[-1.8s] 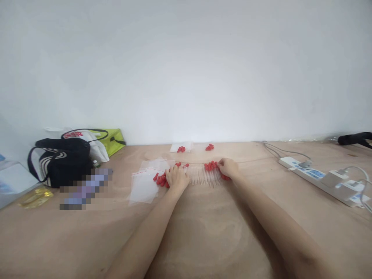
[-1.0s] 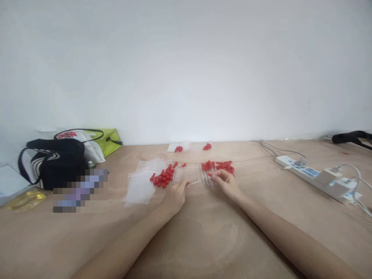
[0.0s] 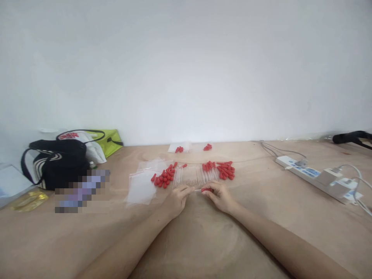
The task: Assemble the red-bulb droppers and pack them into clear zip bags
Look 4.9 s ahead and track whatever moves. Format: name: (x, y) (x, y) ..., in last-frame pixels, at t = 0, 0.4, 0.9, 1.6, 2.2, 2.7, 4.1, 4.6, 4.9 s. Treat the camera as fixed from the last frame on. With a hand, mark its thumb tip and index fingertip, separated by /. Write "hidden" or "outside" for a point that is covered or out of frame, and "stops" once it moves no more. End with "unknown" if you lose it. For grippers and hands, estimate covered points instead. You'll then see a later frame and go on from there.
clear dropper tube: (197, 191) (197, 193) (198, 189) (216, 172) hidden hidden hidden hidden hidden
red rubber bulb: (206, 190) (206, 192) (206, 186) (217, 162) hidden hidden hidden hidden hidden
red rubber bulb: (185, 165) (185, 165) (185, 165) (185, 165) (187, 166) (188, 167) (191, 194) stops
left hand: (188, 193)/(197, 191) (188, 195)/(198, 193) (193, 194)/(199, 191) (182, 179)/(182, 176) (186, 165)/(185, 166) (188, 169)/(189, 166) (192, 193)/(195, 196) (194, 197)/(196, 199) (195, 197)/(197, 199)
right hand: (204, 192)/(202, 193) (203, 195)/(201, 196) (201, 190)/(199, 187) (215, 163)/(218, 160) (211, 172)/(213, 174) (205, 173)/(205, 173) (207, 192)/(201, 192) (206, 194)/(203, 198) (204, 194)/(201, 199)

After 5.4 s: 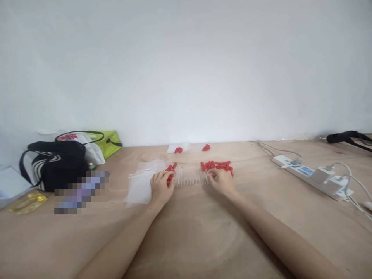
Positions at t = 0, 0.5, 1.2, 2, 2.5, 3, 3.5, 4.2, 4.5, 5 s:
red rubber bulb: hidden hidden (171, 159) (187, 189) (187, 189) (187, 188) (188, 187) (188, 195) stops
clear dropper tube: hidden hidden hidden hidden hidden hidden (201, 187) (198, 194) stops
left hand: (173, 178)/(174, 174) (168, 172)/(167, 169) (172, 163)/(172, 165) (186, 191)/(187, 192) (186, 191)/(187, 192) (186, 191)/(187, 192) (188, 190)/(191, 189) (190, 195)/(193, 198) (191, 196)/(192, 198) (191, 199)/(193, 200)
right hand: (209, 176)/(207, 176) (202, 172)/(205, 170) (219, 176)/(217, 178) (213, 172)/(215, 177) (215, 173)/(217, 176) (216, 173)/(219, 177) (208, 189)/(207, 193) (205, 192)/(203, 197) (206, 193)/(204, 197) (203, 195)/(201, 200)

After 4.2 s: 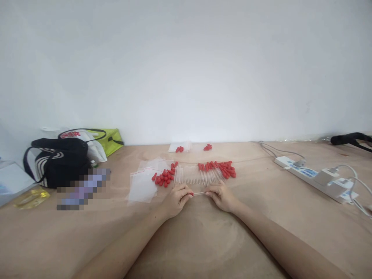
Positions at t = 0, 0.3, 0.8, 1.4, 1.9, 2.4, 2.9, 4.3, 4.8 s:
red rubber bulb: (189, 195) (189, 194) (190, 197) (210, 173) (215, 164) hidden hidden hidden hidden
clear dropper tube: (199, 194) (199, 194) (199, 196) (212, 179) (215, 174) hidden hidden hidden hidden
red rubber bulb: hidden hidden hidden hidden hidden hidden hidden (165, 169) (179, 185)
left hand: (191, 194)/(194, 197) (192, 195)/(193, 197) (192, 198)/(194, 199) (175, 179)/(176, 174) (172, 180)/(172, 177) (172, 180)/(172, 178) (173, 180)/(172, 179) (168, 169)/(168, 169) (177, 185)/(176, 184)
right hand: (207, 192)/(204, 197) (207, 192)/(205, 197) (204, 195)/(203, 200) (212, 177)/(209, 180) (215, 169)/(215, 170) (220, 172)/(219, 174) (222, 171)/(220, 173) (219, 171)/(221, 173) (224, 171)/(223, 170)

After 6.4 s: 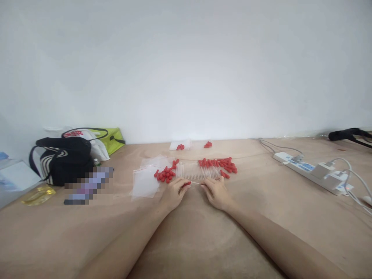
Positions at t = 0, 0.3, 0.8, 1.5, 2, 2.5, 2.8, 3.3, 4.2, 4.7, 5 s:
red rubber bulb: (187, 184) (188, 187) (190, 190) (189, 190) (187, 192) (188, 192) (188, 183) (225, 162) (227, 164) hidden hidden
left hand: (189, 186)/(192, 184) (190, 187)/(192, 189) (191, 190)/(193, 193) (190, 188)/(193, 194) (192, 193)/(193, 195) (193, 193)/(193, 194) (190, 185)/(191, 182) (172, 178)/(173, 174) (173, 179)/(174, 176) (173, 179)/(173, 175) (171, 173)/(169, 170)
right hand: (204, 186)/(201, 188) (204, 186)/(200, 189) (205, 188)/(201, 190) (203, 186)/(200, 189) (203, 189)/(202, 194) (199, 190)/(200, 197) (202, 186)/(201, 189) (223, 166)/(223, 166) (222, 164)/(226, 172) (220, 169)/(219, 171) (218, 166)/(220, 171)

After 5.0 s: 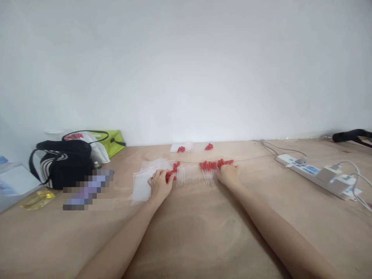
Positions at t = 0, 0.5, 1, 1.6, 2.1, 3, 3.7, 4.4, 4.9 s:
red rubber bulb: hidden hidden (189, 186) (191, 193) (192, 190) (192, 200) (220, 164) hidden hidden
clear dropper tube: hidden hidden (206, 189) (200, 200) (202, 191) (201, 199) (220, 174) hidden hidden
left hand: (172, 176)/(170, 173) (172, 176)/(170, 178) (184, 186)/(184, 188) (191, 193)/(192, 196) (192, 192)/(194, 192) (197, 201)/(198, 202) (175, 183)/(176, 177) (173, 182)/(173, 178) (167, 176)/(165, 176)
right hand: (220, 169)/(222, 174) (226, 172)/(225, 174) (217, 186)/(221, 188) (205, 198)/(208, 198) (206, 191)/(207, 194) (202, 196)/(203, 203) (221, 172)/(218, 169) (219, 173)/(218, 175) (220, 174)/(219, 176)

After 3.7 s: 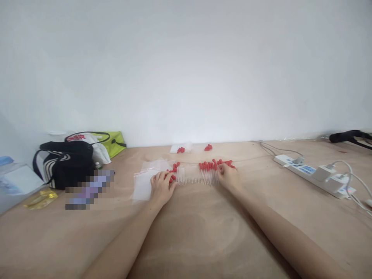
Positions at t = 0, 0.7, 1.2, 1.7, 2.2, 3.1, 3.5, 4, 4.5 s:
red rubber bulb: hidden hidden (162, 178) (163, 175) (190, 193) (194, 196) (193, 199) (193, 197) (220, 163)
clear dropper tube: hidden hidden hidden (216, 173) (205, 187) (203, 195) (202, 198) (199, 197) (221, 173)
left hand: (175, 183)/(176, 177) (173, 182)/(173, 178) (167, 176)/(165, 176) (166, 173)/(166, 174) (191, 194)/(195, 193) (196, 196)/(199, 198) (198, 200)/(198, 202) (197, 198)/(199, 200) (170, 181)/(169, 175)
right hand: (219, 172)/(217, 169) (218, 173)/(217, 175) (218, 174)/(218, 176) (217, 176)/(217, 178) (212, 190)/(207, 191) (207, 193)/(203, 196) (206, 196)/(205, 201) (201, 196)/(200, 204) (219, 169)/(217, 168)

